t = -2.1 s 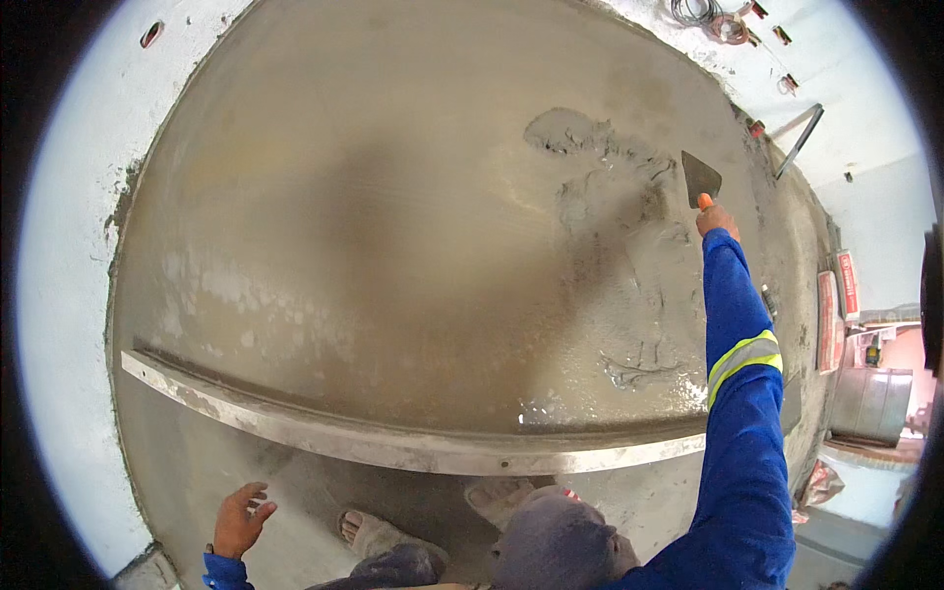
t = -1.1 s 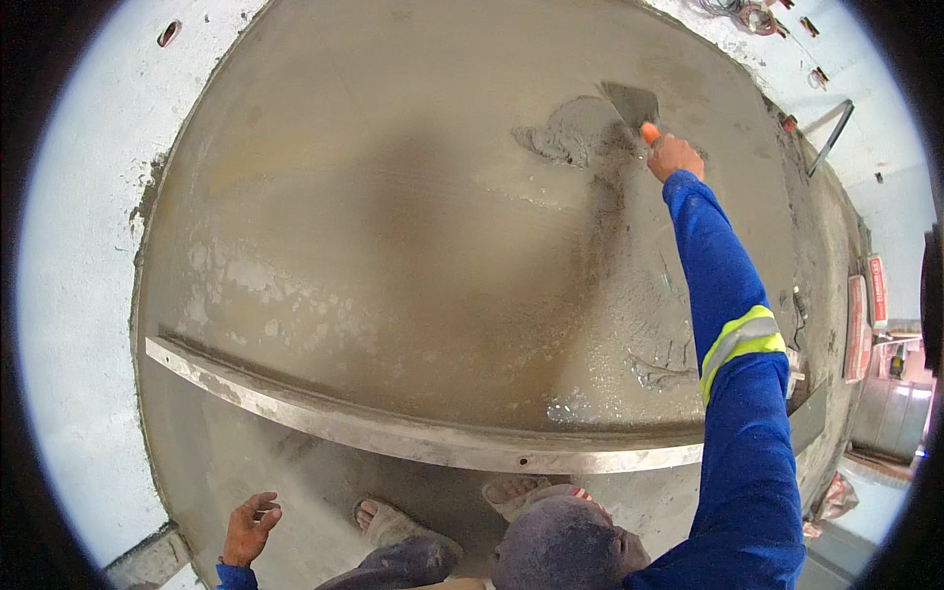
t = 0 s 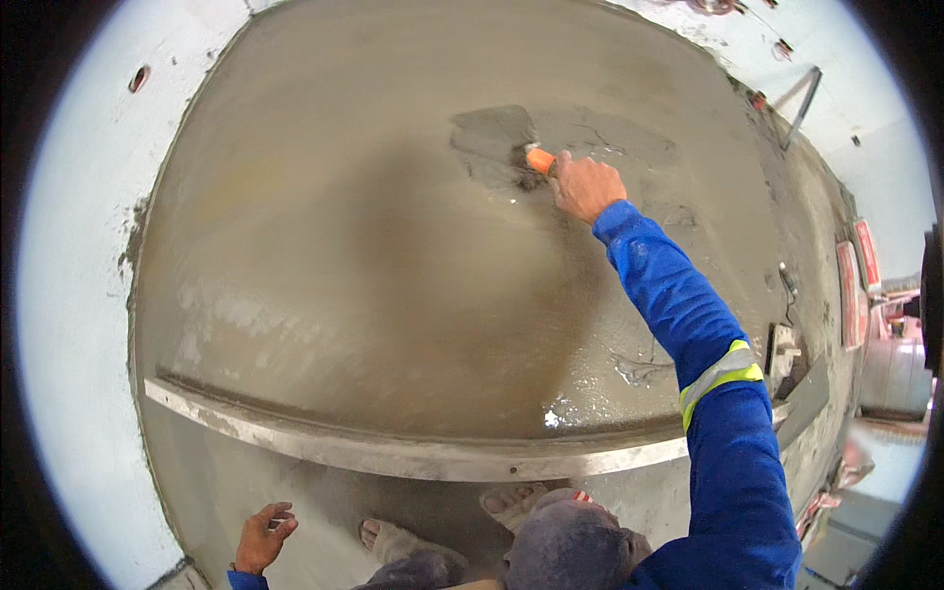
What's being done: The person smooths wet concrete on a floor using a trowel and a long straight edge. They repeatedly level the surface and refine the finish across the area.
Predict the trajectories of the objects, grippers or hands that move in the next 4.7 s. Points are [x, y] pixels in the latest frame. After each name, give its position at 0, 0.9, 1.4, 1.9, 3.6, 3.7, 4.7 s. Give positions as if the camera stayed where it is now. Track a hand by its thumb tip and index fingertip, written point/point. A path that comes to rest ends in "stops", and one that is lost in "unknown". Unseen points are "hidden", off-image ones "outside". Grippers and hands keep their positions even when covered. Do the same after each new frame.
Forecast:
trowel with orange handle: [516, 147] [671, 187] [624, 146] [582, 143] [454, 159] [456, 155] [521, 131]
right hand: [565, 180]/[572, 174] [658, 221]/[671, 211] [614, 198]/[629, 181] [579, 198]/[589, 182] [475, 209]/[484, 187] [480, 207]/[488, 183] [506, 175]/[526, 161]

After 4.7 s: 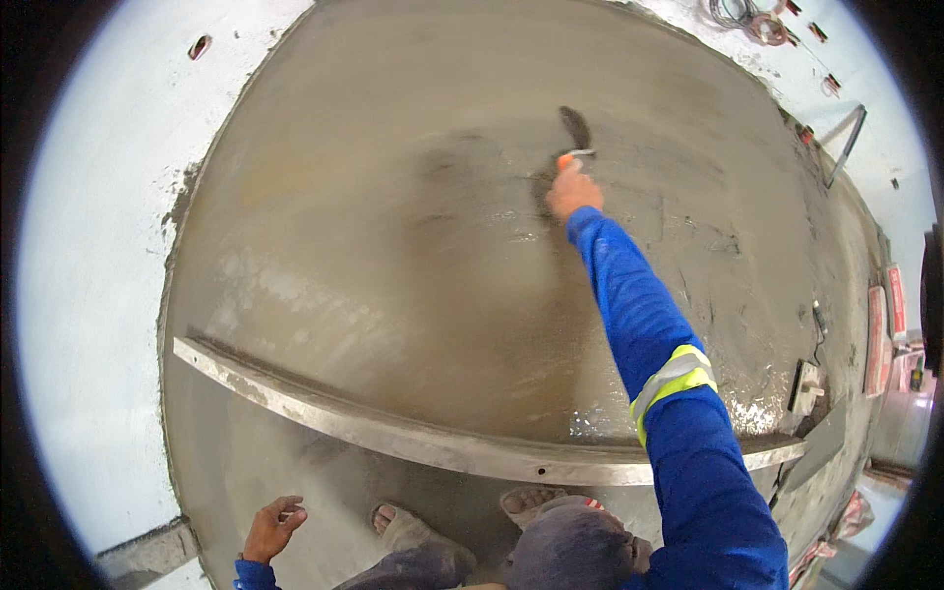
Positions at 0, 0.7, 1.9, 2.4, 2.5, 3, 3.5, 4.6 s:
trowel with orange handle: [574, 143] [605, 182] [410, 152] [408, 132] [349, 152] [327, 176] [283, 163] [288, 147]
long metal straight edge: [468, 453] [416, 423] [390, 407] [392, 413] [385, 422] [390, 418] [394, 419] [395, 424]
left hand: [304, 515]/[297, 500] [314, 378]/[291, 362] [333, 368]/[313, 358] [335, 366]/[317, 356] [330, 373]/[312, 363] stops
right hand: [557, 184]/[577, 172] [579, 224]/[599, 209] [388, 201]/[403, 185] [382, 175]/[405, 157] [340, 182]/[362, 168] [307, 213]/[327, 195] [284, 195]/[295, 181] [290, 179]/[297, 165]

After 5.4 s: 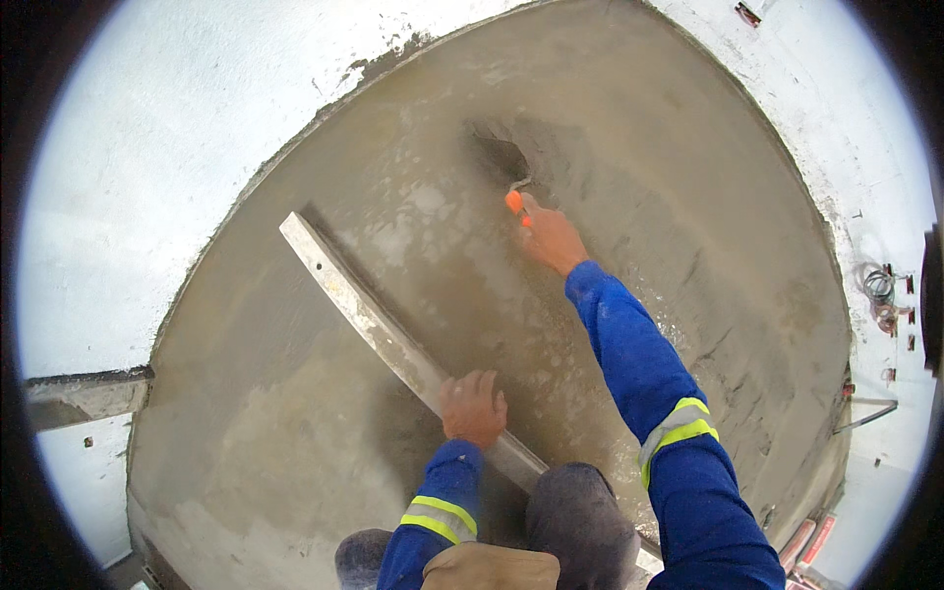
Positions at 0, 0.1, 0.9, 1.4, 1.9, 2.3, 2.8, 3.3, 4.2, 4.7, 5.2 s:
trowel with orange handle: [512, 174] [519, 172] [579, 125] [585, 111] [589, 154] [487, 214] [569, 176] [759, 362] [726, 367] [729, 477] [761, 401]
long metal straight edge: [472, 425] [472, 426] [471, 425] [473, 426] [473, 428] [468, 429] [466, 428] [505, 458] stops
left hand: [499, 395]/[491, 373] [499, 395]/[491, 372] [498, 397]/[490, 373] [497, 396]/[491, 373] [498, 396]/[491, 373] [493, 396]/[486, 374] [492, 398]/[486, 375] [481, 392]/[477, 368] stops
right hand: [526, 227]/[526, 197] [528, 237]/[528, 203] [582, 156]/[578, 144] [576, 137]/[575, 129] [615, 180]/[605, 167] [534, 238]/[514, 214] [606, 196]/[598, 181] [724, 397]/[740, 390] [690, 395]/[710, 390] [712, 463]/[714, 466] [726, 410]/[733, 412]

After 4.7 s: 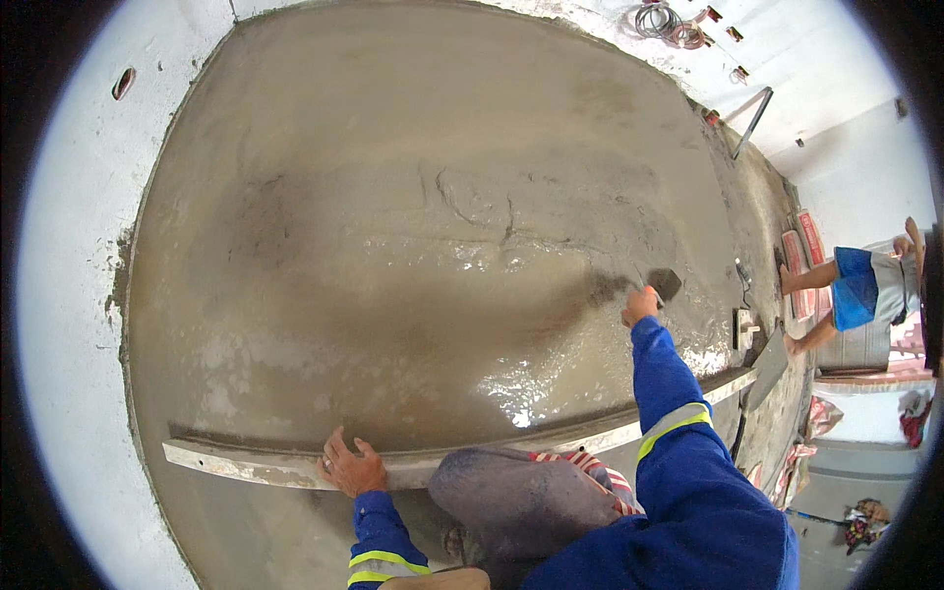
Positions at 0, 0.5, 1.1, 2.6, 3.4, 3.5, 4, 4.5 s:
trowel with orange handle: [658, 289] [612, 213] [483, 162] [424, 125] [254, 144] [265, 125] [217, 180] [230, 232]
long metal straight edge: [428, 469] [425, 470] [420, 473] [394, 463] [368, 480] [369, 477] [372, 477] [382, 473]
right hand: [629, 293]/[635, 293] [585, 251]/[596, 246] [474, 208]/[488, 206] [353, 166]/[361, 162] [265, 167]/[273, 158] [266, 161]/[275, 152] [238, 200]/[241, 188] [269, 252]/[257, 230]

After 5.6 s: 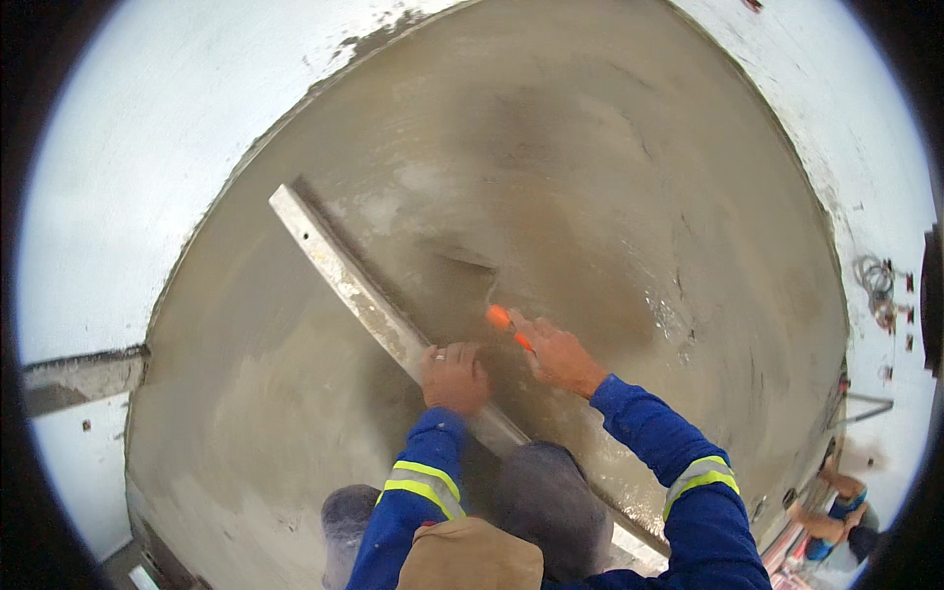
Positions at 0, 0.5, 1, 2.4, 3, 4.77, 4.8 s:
trowel with orange handle: [481, 286] [677, 313] [640, 317] [554, 168] [492, 145] [561, 254] [571, 258]
long metal straight edge: [472, 413] [492, 426] [493, 430] [472, 416] [461, 406] [480, 421] [483, 421]
right hand: [527, 358]/[514, 310] [651, 376]/[670, 364] [610, 374]/[637, 352] [558, 222]/[570, 200] [506, 197]/[511, 176] [559, 326]/[572, 290] [565, 327]/[580, 292]

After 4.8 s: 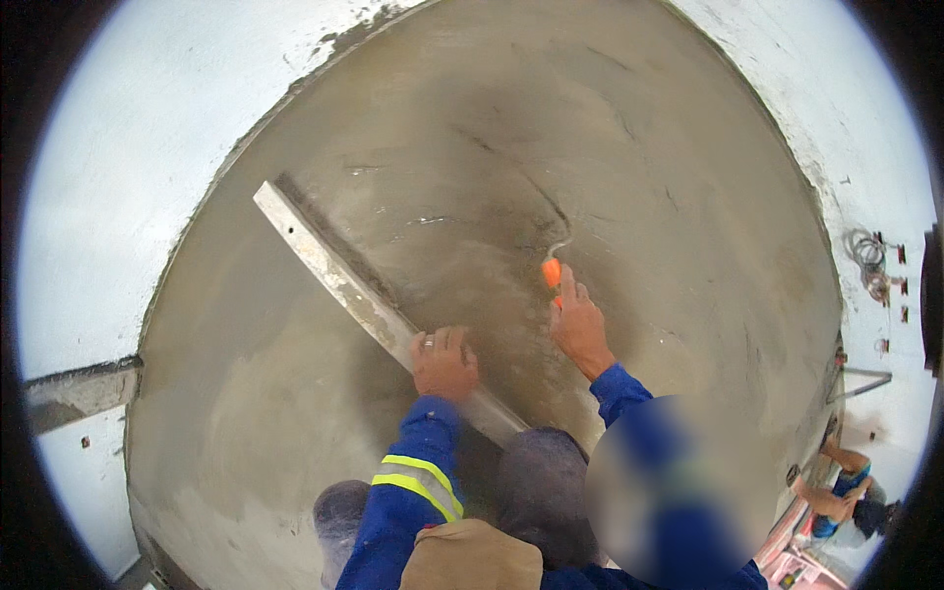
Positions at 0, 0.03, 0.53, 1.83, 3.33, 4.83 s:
trowel with orange handle: [549, 233] [559, 237] [557, 310] [681, 468] [638, 443] outside
long metal straight edge: [475, 406] [478, 405] [490, 418] [533, 452] [510, 439] outside
left hand: [467, 350]/[462, 330] [467, 349]/[462, 329] [458, 344]/[453, 323] [436, 329]/[431, 309] [439, 333]/[435, 312] outside
right hand: [550, 306]/[561, 268] [556, 307]/[570, 271] [558, 380]/[569, 343] [637, 489]/[664, 486] [620, 495]/[642, 473] outside

